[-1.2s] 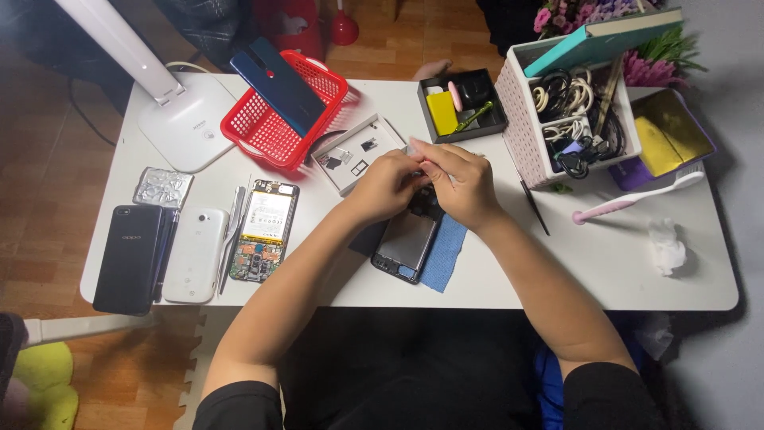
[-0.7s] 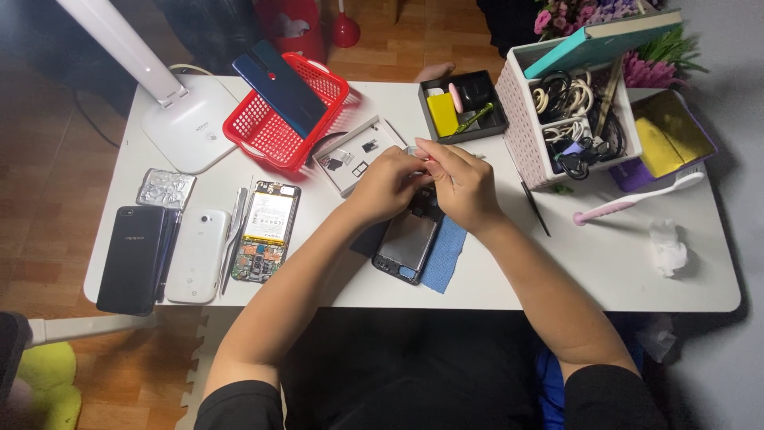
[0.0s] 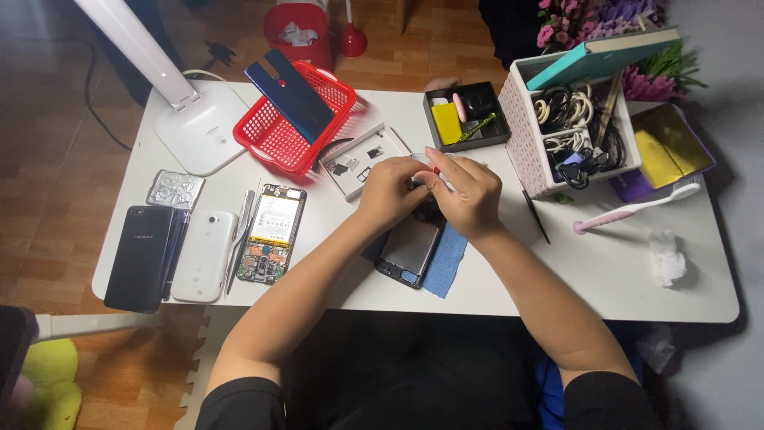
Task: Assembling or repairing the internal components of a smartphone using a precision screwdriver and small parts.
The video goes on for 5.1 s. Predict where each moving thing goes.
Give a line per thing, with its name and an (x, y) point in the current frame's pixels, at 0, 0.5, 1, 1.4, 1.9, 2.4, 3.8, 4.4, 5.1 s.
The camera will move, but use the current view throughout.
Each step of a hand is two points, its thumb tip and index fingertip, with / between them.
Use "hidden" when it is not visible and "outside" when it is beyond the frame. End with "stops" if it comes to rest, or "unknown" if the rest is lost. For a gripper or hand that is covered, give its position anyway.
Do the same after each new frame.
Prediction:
red precision screwdriver: (434, 167) (439, 165) (447, 163) (451, 160) (451, 157) (446, 167) (512, 220) (445, 195) (441, 199)
left hand: (432, 184)/(431, 174) (430, 186)/(434, 175) (407, 191)/(414, 181) (409, 190)/(414, 184) (416, 193)/(416, 187) (417, 193)/(417, 188) (411, 190)/(415, 184) (410, 197)/(412, 188) (414, 200)/(411, 194)
right hand: (420, 173)/(427, 150) (422, 170)/(436, 151) (432, 167)/(446, 145) (447, 156)/(449, 157) (446, 156)/(445, 162) (440, 165)/(444, 164) (492, 229)/(487, 210) (440, 199)/(438, 189) (436, 194)/(437, 197)

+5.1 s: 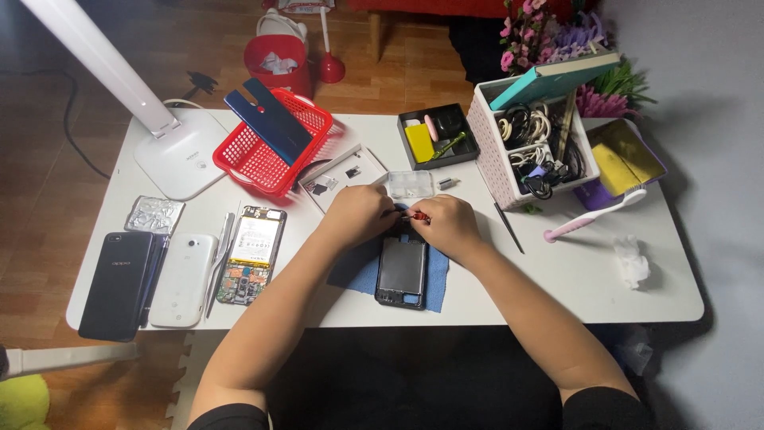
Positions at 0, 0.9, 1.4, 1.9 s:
red precision screwdriver: (418, 216) (430, 209) (440, 189) (435, 210)
right hand: (413, 211)/(414, 215) (416, 211)/(418, 209) (440, 193)/(436, 161) (454, 190)/(441, 164)

